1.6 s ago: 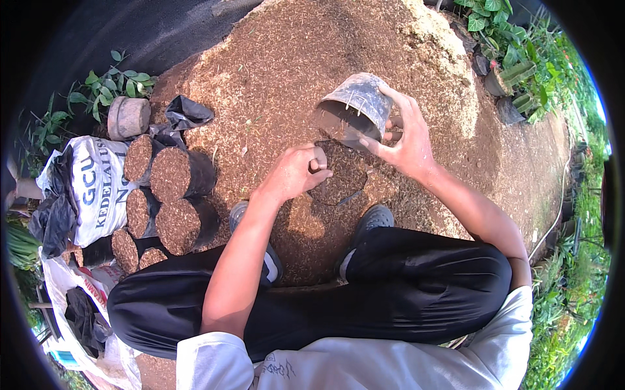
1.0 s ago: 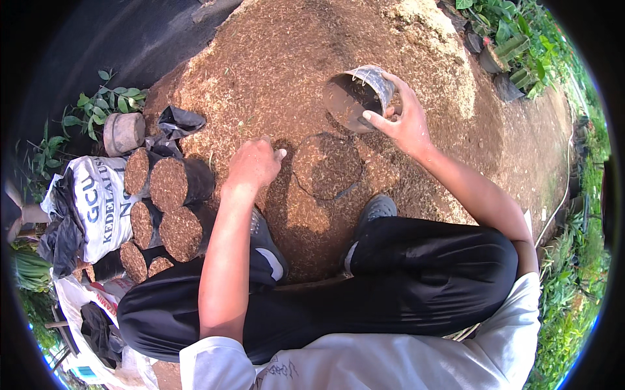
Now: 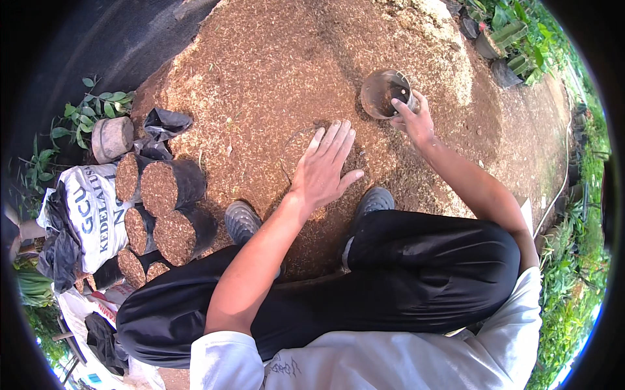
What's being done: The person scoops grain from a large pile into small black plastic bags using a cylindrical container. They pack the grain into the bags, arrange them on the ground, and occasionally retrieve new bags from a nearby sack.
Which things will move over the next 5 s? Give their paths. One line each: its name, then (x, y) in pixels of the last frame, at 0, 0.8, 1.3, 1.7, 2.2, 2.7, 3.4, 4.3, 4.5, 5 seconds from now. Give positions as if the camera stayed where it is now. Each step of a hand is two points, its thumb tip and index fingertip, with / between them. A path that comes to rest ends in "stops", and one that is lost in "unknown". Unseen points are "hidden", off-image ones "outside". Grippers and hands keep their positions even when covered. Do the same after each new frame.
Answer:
gray plastic scoop pot: (388, 95) (388, 98) (393, 100) (374, 118) stops
grain-filled black plastic bag: (327, 161) (327, 161) (327, 161) (327, 161) (327, 161) (327, 161) (318, 162) stops
left hand: (362, 173)/(349, 129) (334, 203)/(335, 154) (346, 169)/(331, 124) (342, 168)/(323, 124) (363, 177)/(348, 130) (365, 192)/(354, 144) (290, 161)/(266, 171) (373, 204)/(359, 155) (369, 199)/(351, 150) (286, 159)/(267, 162)
right hand: (394, 103)/(414, 94) (393, 107)/(413, 98) (406, 102)/(399, 110) (412, 112)/(407, 121) (413, 110)/(410, 112) (409, 114)/(411, 107) (340, 171)/(367, 173) (373, 127)/(380, 158) (372, 125)/(381, 156) (351, 176)/(371, 175)

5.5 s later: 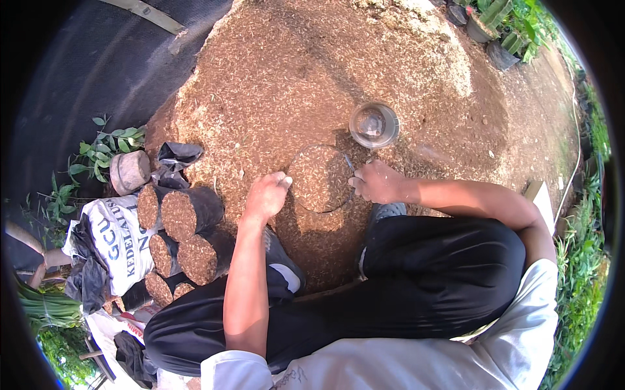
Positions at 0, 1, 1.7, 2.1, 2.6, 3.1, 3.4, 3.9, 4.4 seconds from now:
grain-filled black plastic bag: (320, 178) (327, 183) (330, 176) (325, 179) (319, 175) (91, 233) (92, 373) (183, 373) (210, 334)
left hand: (290, 178)/(282, 180) (331, 173)/(298, 142) (317, 167)/(295, 149) (300, 178)/(288, 189) (290, 181)/(291, 191) (62, 237)/(86, 243) (72, 368)/(89, 376) (180, 382)/(192, 380) (207, 344)/(218, 345)
right hand: (353, 181)/(365, 189) (352, 175)/(372, 193) (351, 172)/(369, 180) (357, 170)/(368, 171) (354, 153)/(369, 161) (92, 123)/(126, 135) unknown

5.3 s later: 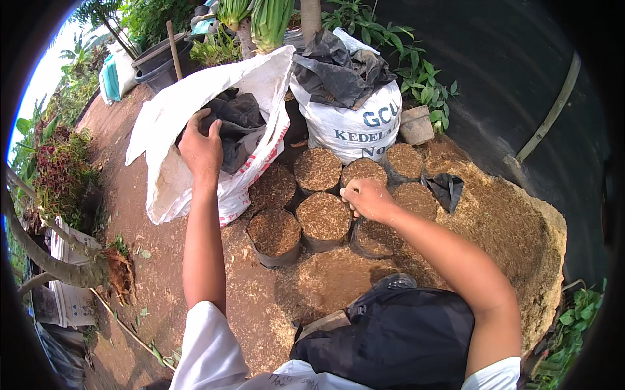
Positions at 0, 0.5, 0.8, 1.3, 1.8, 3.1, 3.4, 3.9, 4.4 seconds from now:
crumpled black plastic bag: (227, 125) (315, 131) (218, 135) hidden hidden hidden hidden hidden hidden
flat glossy black plastic bag: hidden hidden hidden hidden (247, 126) (328, 179) (331, 184) (328, 186) (326, 188)
left hand: (218, 125)/(207, 118) (301, 151)/(299, 130) (193, 145)/(194, 131) (206, 134)/(188, 125) (211, 123)/(207, 116) (223, 155)/(210, 141) (209, 162)/(200, 147) (233, 123)/(222, 94) (222, 140)/(220, 131)
right hand: (342, 189)/(348, 201) (380, 136)/(377, 155) (368, 149)/(367, 168) (359, 160)/(358, 179) (362, 167)/(364, 186) (344, 170)/(353, 158) (347, 175)/(357, 161) (344, 175)/(353, 166) (345, 179)/(354, 172)

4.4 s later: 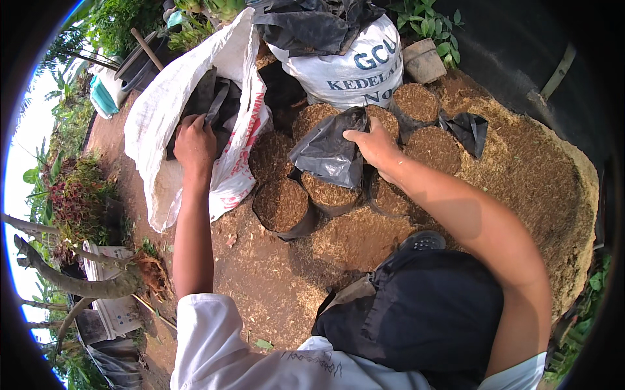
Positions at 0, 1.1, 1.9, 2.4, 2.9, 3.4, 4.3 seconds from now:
flat glossy black plastic bag: (329, 148) (318, 150) (311, 132) (248, 93) (231, 106) hidden hidden
dusty folded black plastic bag: (210, 100) (282, 120) (275, 104) (236, 61) (210, 96) (227, 105) (227, 105)
gray-black plastic bag: hidden hidden hidden (205, 154) (212, 151) (213, 137) (213, 137)
left hand: (206, 124)/(203, 116) (260, 155)/(255, 140) (195, 109)/(188, 104) (186, 179)/(185, 176) (195, 167)/(194, 162) (190, 155)/(180, 125) (162, 106)/(166, 95)
right hand: (347, 135)/(358, 124) (325, 124)/(336, 118) (326, 116)/(352, 97) (261, 78)/(290, 62) (240, 122)/(236, 87) (229, 140)/(216, 128) (231, 146)/(229, 132)

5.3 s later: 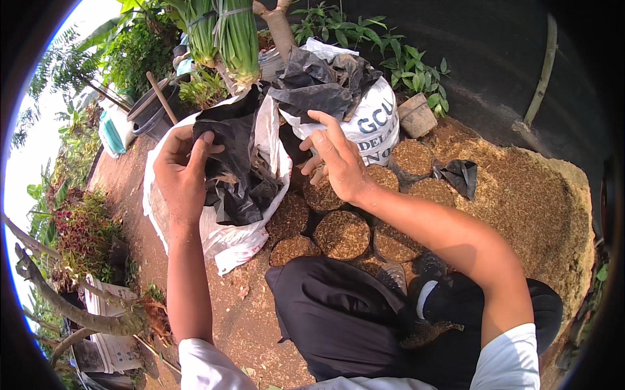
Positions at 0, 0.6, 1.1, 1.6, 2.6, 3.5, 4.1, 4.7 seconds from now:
gray plastic scoop pot: hidden (519, 313) (519, 313) (519, 313) (519, 313) (512, 307) (504, 363) (484, 332)
black plastic planting bag: (229, 132) (514, 202) (516, 260) (506, 275) (499, 298) (461, 286) (470, 279) (489, 257)
left hand: (210, 135)/(208, 133) (513, 219)/(493, 200) (518, 268)/(503, 269) (499, 276)/(493, 279) (490, 295)/(477, 283) (476, 266)/(463, 261) (474, 258)/(463, 257) (488, 238)/(477, 236)
right hand: (316, 131)/(311, 119) (520, 197)/(522, 185) (523, 248)/(518, 242) (513, 290)/(508, 286) (507, 319)/(507, 312) (509, 316)/(521, 309) (494, 367)/(514, 368) (462, 333)/(490, 338)

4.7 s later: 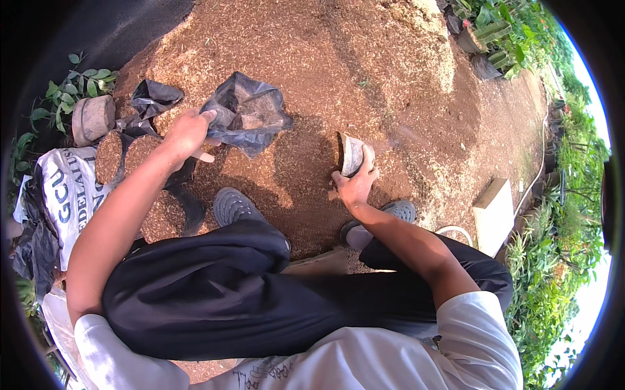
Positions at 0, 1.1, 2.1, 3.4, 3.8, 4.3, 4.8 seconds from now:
gray plastic scoop pot: (351, 155) (310, 100) (247, 118) (260, 114) (335, 97) (352, 103) (347, 97)
black plastic planting bag: (246, 114) (255, 137) (240, 159) (240, 148) (243, 145) (235, 148) (235, 148)
left hand: (213, 112)/(211, 119) (230, 119)/(224, 120) (219, 120)/(229, 125) (224, 119)/(230, 128) (222, 124)/(222, 119) (206, 116)/(181, 112) (198, 95)/(167, 100)
right hand: (336, 174)/(368, 146) (320, 113)/(339, 91) (269, 152)/(263, 100) (276, 149)/(284, 93) (344, 104)/(342, 107) (373, 109)/(385, 119) (368, 103)/(392, 103)

